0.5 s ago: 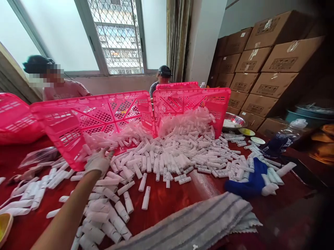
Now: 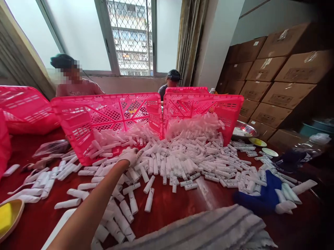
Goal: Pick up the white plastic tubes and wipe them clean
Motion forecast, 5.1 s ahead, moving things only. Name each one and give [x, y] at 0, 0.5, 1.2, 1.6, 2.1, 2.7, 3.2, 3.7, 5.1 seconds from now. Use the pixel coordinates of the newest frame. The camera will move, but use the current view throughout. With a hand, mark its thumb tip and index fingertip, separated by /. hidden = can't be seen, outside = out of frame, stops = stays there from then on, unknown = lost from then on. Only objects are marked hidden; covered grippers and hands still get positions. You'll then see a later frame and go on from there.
white plastic tube: hidden hidden [178, 212] [183, 214] [181, 210] [198, 228] [203, 228] hidden hidden
short white printed tube: hidden hidden [197, 198] [204, 196] [208, 200] hidden hidden hidden hidden
left hand: [139, 155]/[137, 152] [149, 132]/[147, 128] [165, 168]/[166, 160] [183, 215]/[191, 214] [182, 205]/[178, 203] [203, 223]/[198, 221] [202, 223]/[206, 238] [167, 206]/[168, 200] [173, 212]/[170, 206]

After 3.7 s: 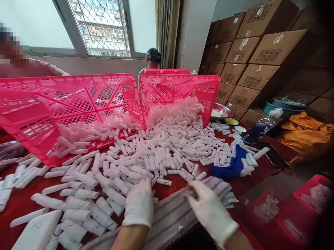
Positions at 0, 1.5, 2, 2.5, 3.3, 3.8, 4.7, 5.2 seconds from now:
white plastic tube: hidden [148, 194] [160, 195] [167, 196] [190, 222] hidden hidden hidden
short white printed tube: hidden [173, 171] [179, 176] [174, 181] hidden hidden hidden hidden
white plastic tube: hidden hidden [145, 198] [145, 198] [145, 198] [156, 190] [170, 192] [171, 197]
left hand: [149, 191]/[151, 185] [153, 195]/[152, 190] [166, 198]/[165, 194] [172, 200]/[172, 196] [175, 214]/[175, 212] [155, 194]/[158, 189] [173, 198]/[173, 204] [176, 198]/[178, 207]

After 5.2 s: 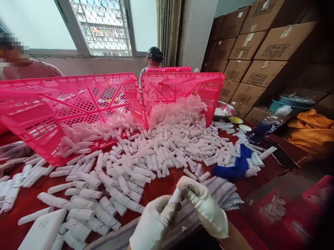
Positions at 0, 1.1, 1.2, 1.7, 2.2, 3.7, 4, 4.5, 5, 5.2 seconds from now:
white plastic tube: hidden [150, 175] [155, 179] [172, 194] [169, 197] hidden hidden hidden hidden hidden
short white printed tube: hidden [182, 179] [178, 177] [181, 179] [177, 185] hidden hidden hidden hidden hidden
white plastic tube: hidden hidden hidden hidden hidden [175, 193] [179, 195] [176, 194] [182, 200] [202, 211]
left hand: [179, 200]/[181, 209] [146, 179]/[148, 174] [153, 184]/[153, 177] [170, 201]/[167, 192] [171, 199]/[170, 202] [172, 197]/[170, 191] [174, 200]/[178, 201] [175, 201]/[172, 191] [187, 202]/[186, 198] [190, 219]/[190, 206]
right hand: [179, 188]/[179, 195] [183, 169]/[186, 169] [179, 167]/[182, 168] [181, 170]/[184, 170] [175, 185]/[178, 189] unknown

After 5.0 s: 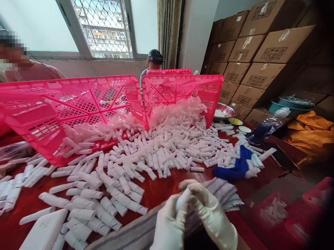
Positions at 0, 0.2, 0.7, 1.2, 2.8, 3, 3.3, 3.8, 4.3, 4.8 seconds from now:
white plastic tube: [183, 200] [202, 212] hidden hidden hidden hidden hidden hidden hidden hidden
white plastic tube: hidden hidden [150, 192] [174, 197] hidden hidden hidden hidden hidden hidden
short white printed tube: [197, 169] [197, 169] [194, 168] [185, 191] hidden hidden hidden hidden hidden hidden
white plastic tube: hidden hidden hidden hidden hidden hidden [140, 189] [169, 194] [173, 196] [181, 204]
short white printed tube: hidden hidden hidden [180, 174] [180, 174] [179, 177] [184, 176] [191, 176] [181, 183] hidden
left hand: [188, 202]/[186, 199] [191, 219]/[190, 207] [148, 193]/[152, 191] [173, 200]/[173, 192] [128, 200]/[137, 188] [135, 194]/[143, 182] [140, 193]/[142, 186] [170, 198]/[160, 193] [176, 203]/[172, 196] [175, 204]/[183, 219]
right hand: [190, 194]/[185, 191] [210, 197]/[208, 197] [196, 173]/[191, 167] [180, 183]/[182, 188] unknown

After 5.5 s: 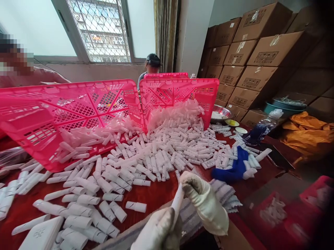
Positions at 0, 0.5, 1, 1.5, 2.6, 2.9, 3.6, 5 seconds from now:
white plastic tube: [136, 206] [136, 206] [136, 206] [136, 206] [144, 199] [160, 193] [171, 196] [185, 206]
short white printed tube: [178, 176] [178, 176] [178, 176] [178, 176] [178, 176] [176, 195] [182, 185] hidden
left hand: [171, 198]/[180, 214] [175, 207]/[174, 205] [179, 204]/[179, 219] [181, 204]/[181, 211] [144, 202]/[150, 197] [158, 191]/[152, 193] [171, 201]/[171, 199] [183, 205]/[185, 217]
right hand: [178, 186]/[180, 187] [181, 184]/[184, 188] [179, 187]/[182, 190] [182, 181]/[185, 191] [180, 180]/[177, 175] [178, 184]/[178, 186] unknown

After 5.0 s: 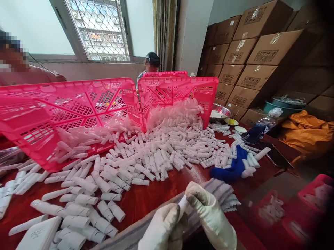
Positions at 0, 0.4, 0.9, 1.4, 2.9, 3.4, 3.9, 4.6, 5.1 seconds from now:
white plastic tube: [140, 182] [140, 182] [156, 188] [169, 196] hidden hidden hidden hidden hidden
short white printed tube: hidden hidden [173, 164] [179, 181] hidden hidden hidden hidden hidden
white plastic tube: hidden hidden hidden hidden [138, 174] [158, 192] [171, 193] [170, 200] hidden
short white printed tube: hidden hidden hidden hidden [172, 193] [180, 183] [181, 181] hidden hidden
left hand: [181, 205]/[183, 217] [154, 193]/[157, 184] [156, 192]/[157, 185] [171, 201]/[170, 196] [137, 178]/[147, 175] [161, 190]/[160, 186] [170, 200]/[171, 195] [173, 203]/[174, 218] [118, 184]/[128, 176]
right hand: [185, 194]/[189, 202] [214, 208]/[214, 207] [177, 168]/[173, 163] [178, 181]/[185, 175] [175, 190]/[170, 194] [179, 174]/[183, 175] [181, 178]/[182, 180] [171, 189]/[174, 197] unknown

